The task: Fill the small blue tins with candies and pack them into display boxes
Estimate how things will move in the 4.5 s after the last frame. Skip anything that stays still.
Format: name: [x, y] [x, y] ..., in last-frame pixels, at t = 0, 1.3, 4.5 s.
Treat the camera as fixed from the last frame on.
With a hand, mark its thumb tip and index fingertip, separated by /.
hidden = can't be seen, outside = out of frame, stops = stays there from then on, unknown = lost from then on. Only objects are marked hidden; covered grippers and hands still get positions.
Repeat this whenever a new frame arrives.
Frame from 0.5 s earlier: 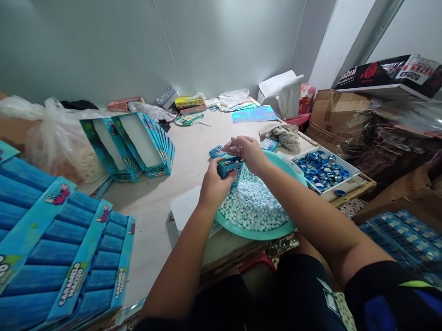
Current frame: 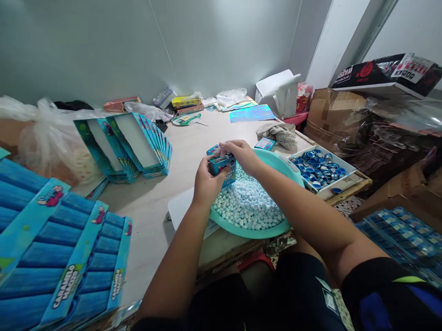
small blue candy tin: [223, 169] [219, 170] [212, 163]
left hand: [230, 166]/[218, 156] [226, 163]/[211, 155] [219, 158]/[202, 150]
right hand: [217, 142]/[223, 157] [216, 144]/[215, 158] [238, 182]/[231, 174]

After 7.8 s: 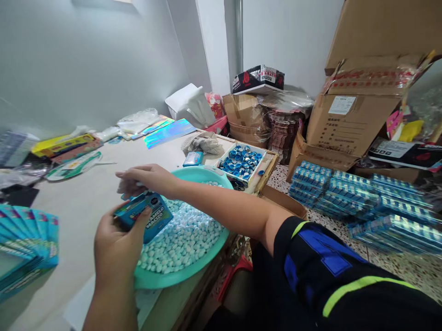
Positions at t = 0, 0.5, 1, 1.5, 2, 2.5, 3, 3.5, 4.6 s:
small blue candy tin: [145, 217] [140, 215] [137, 219] [138, 219] [139, 220] [136, 215] [124, 217] [129, 221] [119, 221]
left hand: [152, 209]/[129, 199] [147, 211]/[124, 204] [136, 212]/[119, 205] [135, 213]/[121, 204] [133, 215]/[120, 204] [138, 214]/[117, 205] [129, 214]/[103, 210] [138, 216]/[122, 207] [117, 219]/[96, 215]
right hand: [98, 171]/[118, 185] [108, 172]/[116, 200] [124, 197]/[107, 200] [124, 197]/[108, 203] [127, 197]/[107, 201] [113, 180]/[113, 203] [124, 189]/[124, 200] [108, 219]/[110, 217] [148, 203]/[151, 206]

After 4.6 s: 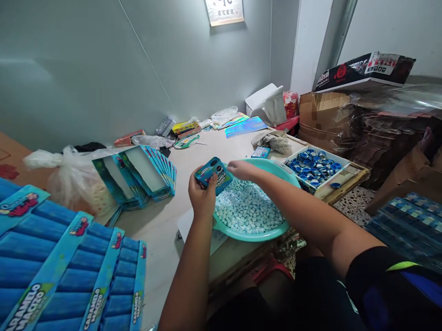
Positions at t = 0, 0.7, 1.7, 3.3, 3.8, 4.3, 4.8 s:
small blue candy tin: [214, 177] [191, 210] [198, 212] [220, 178] [221, 179] [223, 181] [238, 184]
left hand: [218, 173]/[205, 168] [189, 205]/[179, 201] [147, 200]/[151, 201] [225, 177]/[217, 169] [225, 179]/[217, 170] [225, 180]/[220, 175] [242, 190]/[237, 178]
right hand: [227, 172]/[227, 175] [233, 205]/[233, 196] [227, 198]/[227, 193] [221, 208]/[226, 190] [229, 206]/[225, 198] [230, 171]/[232, 171] [235, 151]/[237, 151]

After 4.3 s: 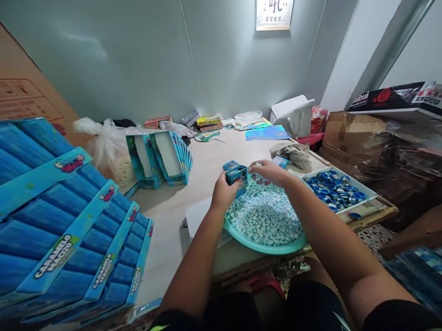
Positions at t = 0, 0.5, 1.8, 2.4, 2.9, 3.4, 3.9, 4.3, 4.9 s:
small blue candy tin: [238, 180] [252, 187] [248, 187] [249, 187] [248, 183] [242, 178] [237, 179] stops
left hand: [241, 180]/[236, 174] [255, 193]/[253, 181] [254, 191]/[251, 178] [254, 189]/[249, 176] [252, 188]/[248, 174] [245, 184]/[241, 172] [243, 183]/[240, 170] [243, 182]/[239, 170] [245, 179]/[239, 169]
right hand: [248, 173]/[249, 173] [259, 154]/[259, 155] [255, 155]/[257, 159] [253, 157]/[255, 161] [254, 155]/[257, 165] [253, 155]/[250, 164] [240, 173]/[240, 169] [244, 172]/[242, 169] [249, 163]/[243, 161]

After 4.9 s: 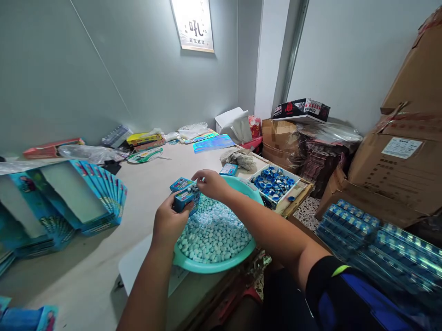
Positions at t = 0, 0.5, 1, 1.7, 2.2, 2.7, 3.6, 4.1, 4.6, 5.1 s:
small blue candy tin: [187, 200] [186, 204] [184, 204] [187, 205] [189, 204] [188, 203] [173, 206] [145, 249] [142, 252] [142, 252]
left hand: [194, 202]/[188, 192] [194, 202]/[187, 191] [194, 202]/[188, 192] [194, 207]/[189, 194] [194, 206]/[189, 194] [195, 206]/[190, 193] [179, 205]/[168, 195] [146, 254]/[137, 241] [67, 266]/[107, 242] [77, 259]/[108, 243]
right hand: [197, 183]/[191, 181] [187, 190]/[190, 192] [190, 192]/[194, 192] [190, 194]/[192, 196] [199, 186]/[195, 190] [189, 192]/[195, 196] [199, 200]/[200, 199] [200, 220]/[203, 213] [204, 213]/[204, 213] [198, 213]/[200, 214]

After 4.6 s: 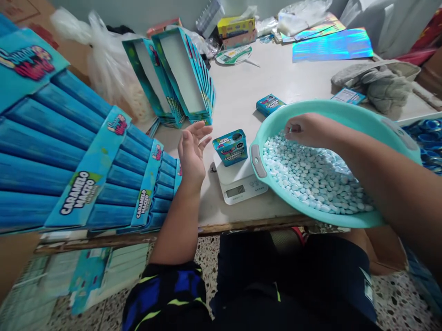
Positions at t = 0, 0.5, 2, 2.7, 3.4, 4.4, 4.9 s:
small blue candy tin: [231, 148] [231, 148] [250, 118] [254, 124] [226, 151] [229, 150] [228, 147]
left hand: [182, 130]/[203, 125] [187, 128]/[204, 126] [242, 135]/[266, 123] [241, 135]/[262, 121] [231, 163]/[224, 140] [189, 119]/[190, 117] [234, 156]/[220, 127]
right hand: [288, 137]/[286, 138] [282, 134]/[283, 136] [279, 134]/[280, 135] [279, 136]/[279, 135] [279, 143]/[279, 136] [290, 143]/[288, 143] [290, 140]/[286, 137]

